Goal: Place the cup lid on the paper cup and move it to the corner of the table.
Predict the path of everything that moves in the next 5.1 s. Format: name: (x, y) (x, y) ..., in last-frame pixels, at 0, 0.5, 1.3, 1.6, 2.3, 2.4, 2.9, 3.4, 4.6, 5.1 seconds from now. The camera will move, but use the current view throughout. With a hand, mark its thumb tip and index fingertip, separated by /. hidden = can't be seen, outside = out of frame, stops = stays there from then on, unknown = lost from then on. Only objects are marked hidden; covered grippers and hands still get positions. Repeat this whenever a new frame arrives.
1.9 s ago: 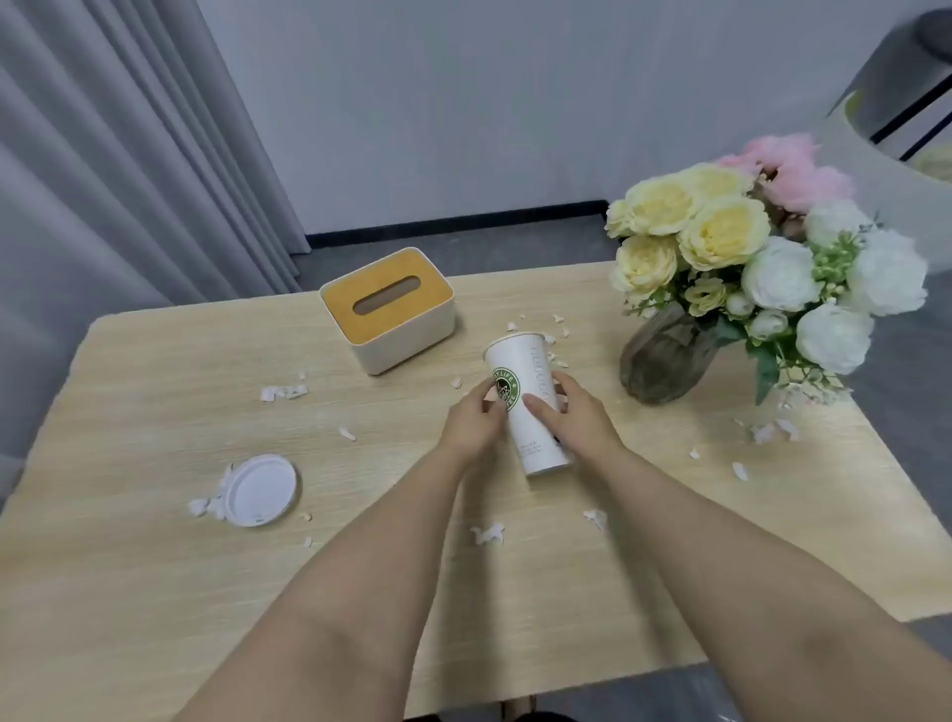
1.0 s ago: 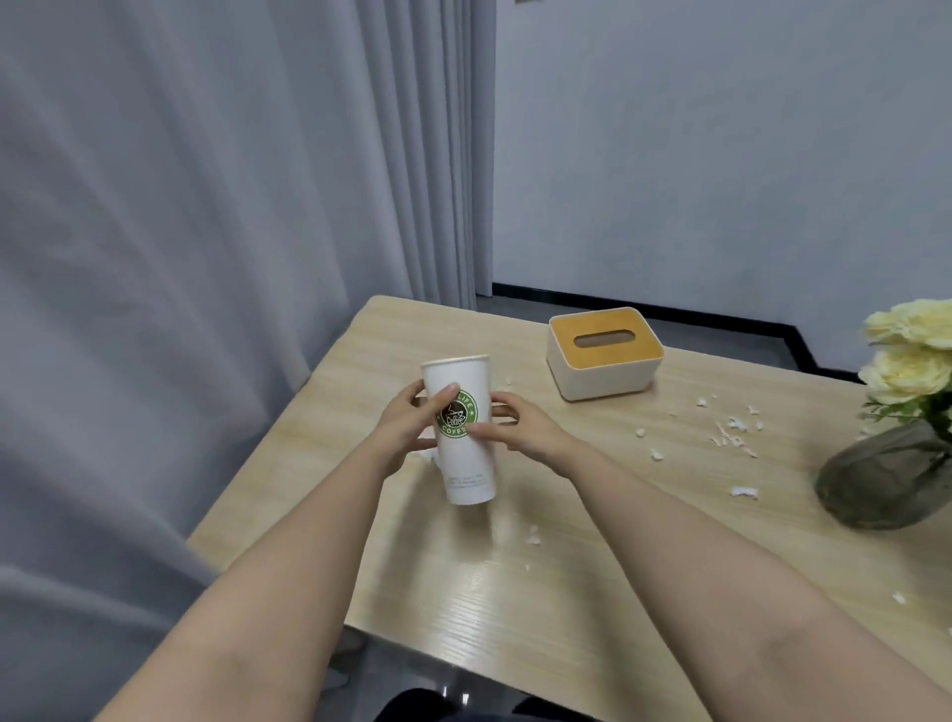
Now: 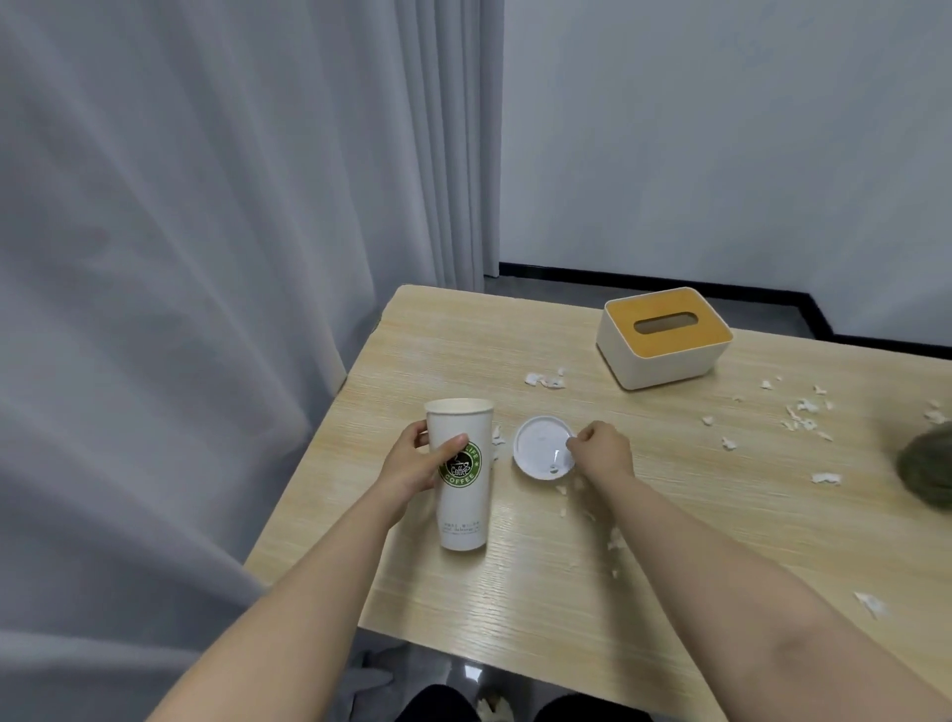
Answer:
white paper cup with green logo: (463, 475) (550, 446) (661, 444) (670, 437) (698, 446) (702, 448) (705, 468) (698, 467) (701, 476) (702, 474)
white plastic cup lid: (543, 448) (597, 367) (703, 372) (716, 368) (735, 384) (736, 385) (732, 411) (716, 413) stops
left hand: (463, 435)/(437, 423) (572, 424)/(536, 392) (693, 426)/(654, 365) (701, 421)/(663, 357) (726, 438)/(687, 370) (727, 440)/(691, 371) (719, 464)/(697, 395) (680, 419)/(684, 381) (704, 416)/(694, 383) (703, 419)/(693, 387)
right hand: (576, 446)/(577, 447) (598, 356)/(604, 344) (700, 391)/(693, 347) (715, 407)/(707, 353) (738, 405)/(738, 362) (735, 407)/(737, 360) (718, 438)/(729, 383) (699, 438)/(710, 391) (723, 419)/(708, 384) (733, 420)/(708, 385)

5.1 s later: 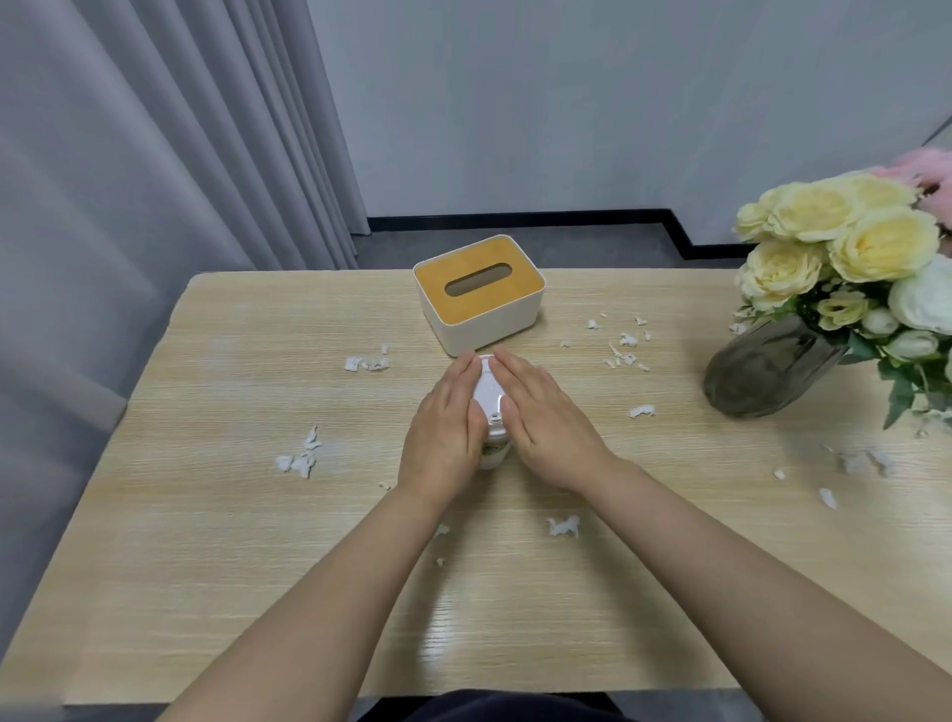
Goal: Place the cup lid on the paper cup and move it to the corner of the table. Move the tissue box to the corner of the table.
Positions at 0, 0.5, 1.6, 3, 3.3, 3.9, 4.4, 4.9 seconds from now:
white paper cup with green logo: (494, 451) (494, 451) (494, 433) (178, 266) (182, 269) stops
white plastic cup lid: (488, 390) (486, 391) (484, 378) (147, 208) stops
left hand: (475, 399)/(477, 359) (483, 396)/(471, 350) (463, 384)/(456, 374) (127, 221)/(145, 222) (133, 229)/(144, 227) (126, 230)/(133, 249) (288, 290)/(282, 290) (445, 294)/(405, 274)
right hand: (504, 395)/(491, 355) (499, 394)/(491, 356) (498, 384)/(491, 355) (167, 207)/(174, 202) (166, 206)/(171, 205) (172, 201)/(200, 198) (307, 235)/(330, 223) (513, 269)/(549, 259)

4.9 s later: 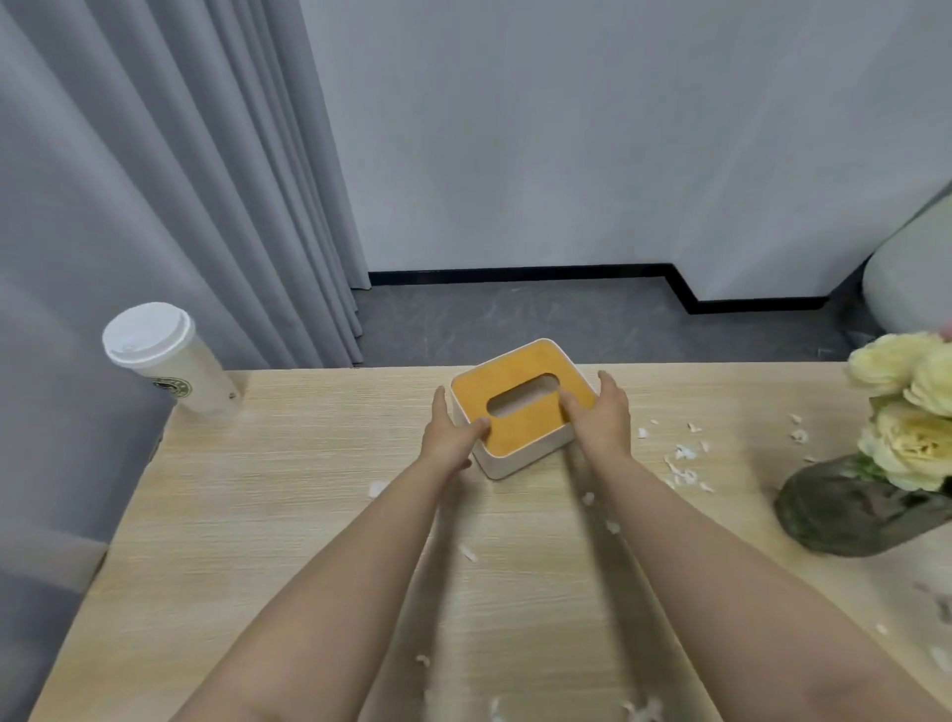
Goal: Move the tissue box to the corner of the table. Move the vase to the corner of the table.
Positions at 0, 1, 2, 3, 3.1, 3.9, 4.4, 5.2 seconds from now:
white tissue box with orange top: (522, 406) (339, 383) (263, 405) (273, 419) stops
glass vase with flowers: (860, 506) (860, 506) (860, 506) (860, 506) (860, 506) (870, 510) (818, 503) (251, 529)
left hand: (488, 417)/(439, 387) (310, 427)/(279, 385) (247, 439)/(207, 434) (733, 579)/(695, 513) (768, 587)/(727, 518) (875, 564)/(810, 462) (819, 564)/(761, 466) (276, 585)/(236, 511)
right hand: (565, 387)/(601, 371) (386, 369)/(410, 345) (367, 403)/(401, 376) (831, 572)/(859, 545) (865, 581)/(893, 558) (857, 530)/(870, 512) (831, 546)/(834, 505) (249, 568)/(270, 520)

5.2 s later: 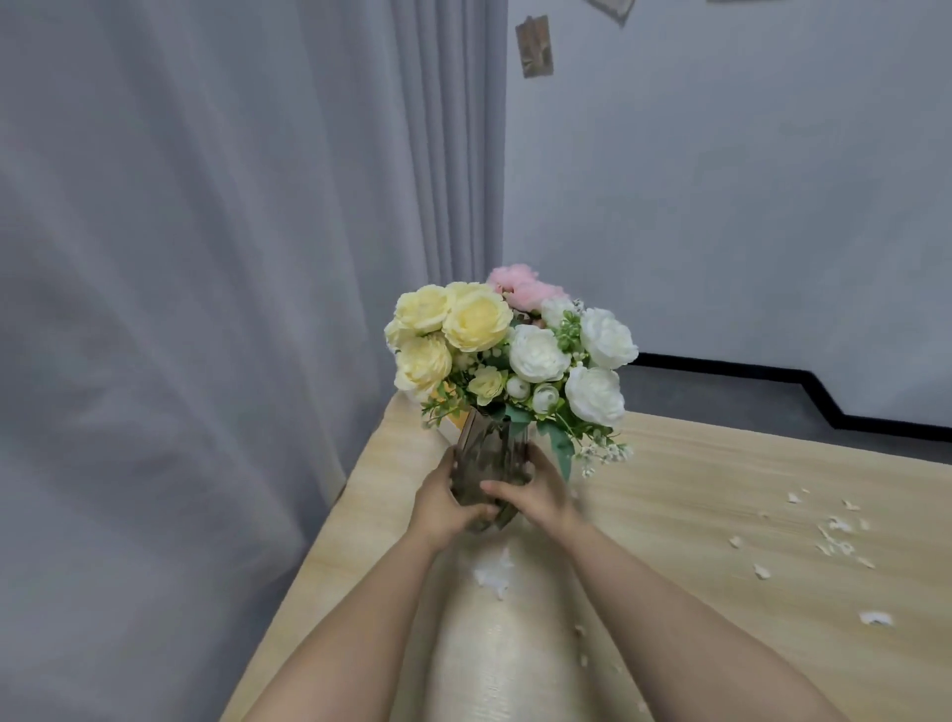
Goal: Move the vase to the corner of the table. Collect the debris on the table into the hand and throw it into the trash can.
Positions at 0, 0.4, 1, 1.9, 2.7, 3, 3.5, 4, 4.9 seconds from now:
glass vase with flowers: (491, 464) (392, 461) (391, 448) (387, 466) (399, 464) stops
bunch of white paper scraps: (564, 492) (564, 492) (564, 492) (564, 492) (564, 492) (564, 492) (564, 492) (564, 492) (586, 494)
left hand: (497, 512)/(473, 456) (407, 507)/(381, 458) (419, 481)/(381, 445) (405, 491)/(379, 454) (425, 501)/(395, 481) (472, 511)/(460, 504) (527, 514)/(541, 508) (504, 525)/(518, 517) (519, 543)/(533, 535)
right hand: (489, 489)/(501, 463) (384, 488)/(408, 449) (383, 465)/(409, 425) (396, 480)/(413, 446) (460, 488)/(486, 452) (522, 493)/(543, 465) (591, 493)/(598, 473) (591, 483)/(586, 471) (591, 499)/(581, 503)

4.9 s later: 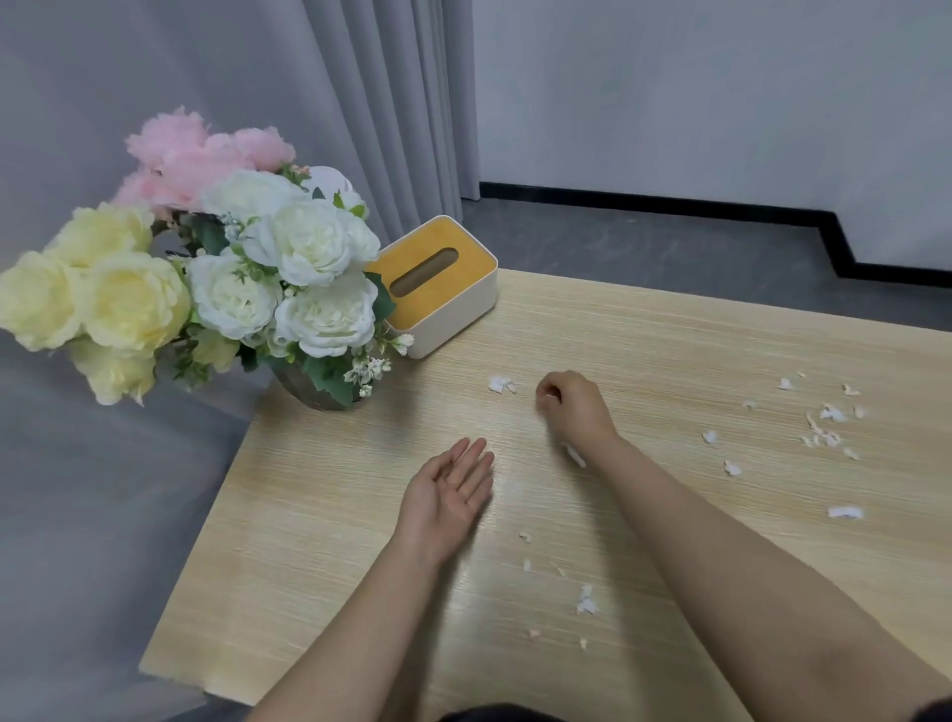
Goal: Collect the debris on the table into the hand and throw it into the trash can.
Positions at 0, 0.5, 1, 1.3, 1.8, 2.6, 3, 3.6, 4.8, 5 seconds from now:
bunch of white paper scraps: (544, 395) (481, 496) (437, 533) (398, 509) (378, 510) (375, 523) (378, 547) (332, 560) (361, 557) (352, 565)
small white paper scrap: (501, 384) (501, 384) (501, 384) (501, 384) (498, 392) (436, 450) hidden hidden hidden hidden
clump of torn white paper: (423, 489) (423, 489) (423, 489) (423, 489) (423, 489) (423, 489) (423, 489) (423, 489) (373, 543) hidden
left hand: (460, 457)/(477, 446) (490, 475)/(522, 453) (447, 480)/(477, 470) (414, 466)/(444, 458) (403, 474)/(430, 457) (381, 487)/(421, 472) (388, 501)/(429, 482) (345, 521)/(375, 504) (379, 520)/(404, 502) (371, 531)/(391, 517)
right hand: (551, 398)/(540, 402) (465, 496)/(456, 489) (491, 481)/(485, 462) (512, 413)/(515, 398) (506, 398)/(497, 384) (435, 452)/(429, 443) (378, 556)/(365, 529) (462, 481)/(464, 451) (357, 553)/(356, 537) (349, 570)/(348, 550)

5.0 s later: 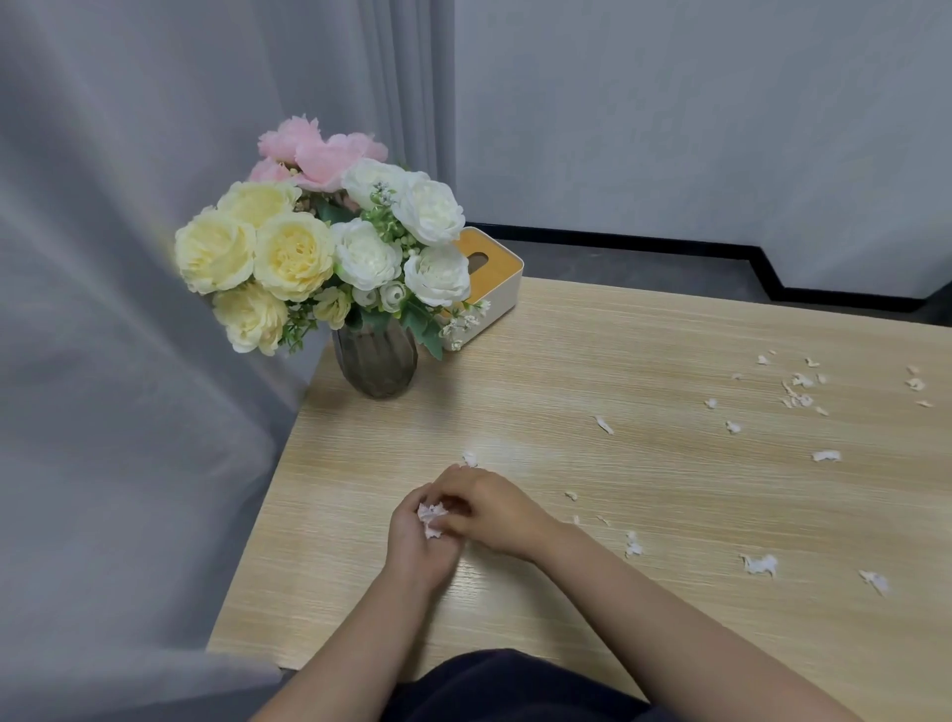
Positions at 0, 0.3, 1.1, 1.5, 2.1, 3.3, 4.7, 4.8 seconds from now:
bunch of white paper scraps: (431, 518) (422, 518) (422, 527) (448, 516) (488, 527) (532, 583) (532, 597) (536, 594)
left hand: (441, 492)/(460, 476) (428, 490)/(451, 476) (428, 500)/(450, 486) (452, 491)/(457, 486) (502, 504)/(524, 499) (544, 557)/(567, 548) (535, 570)/(559, 556) (538, 568)/(562, 554)
right hand: (431, 522)/(425, 506) (465, 463)/(462, 446) (479, 466)/(473, 466) (456, 490)/(448, 490) (585, 421)/(583, 413) (580, 508)/(572, 506) (586, 514)/(575, 515) (585, 504)/(569, 498)

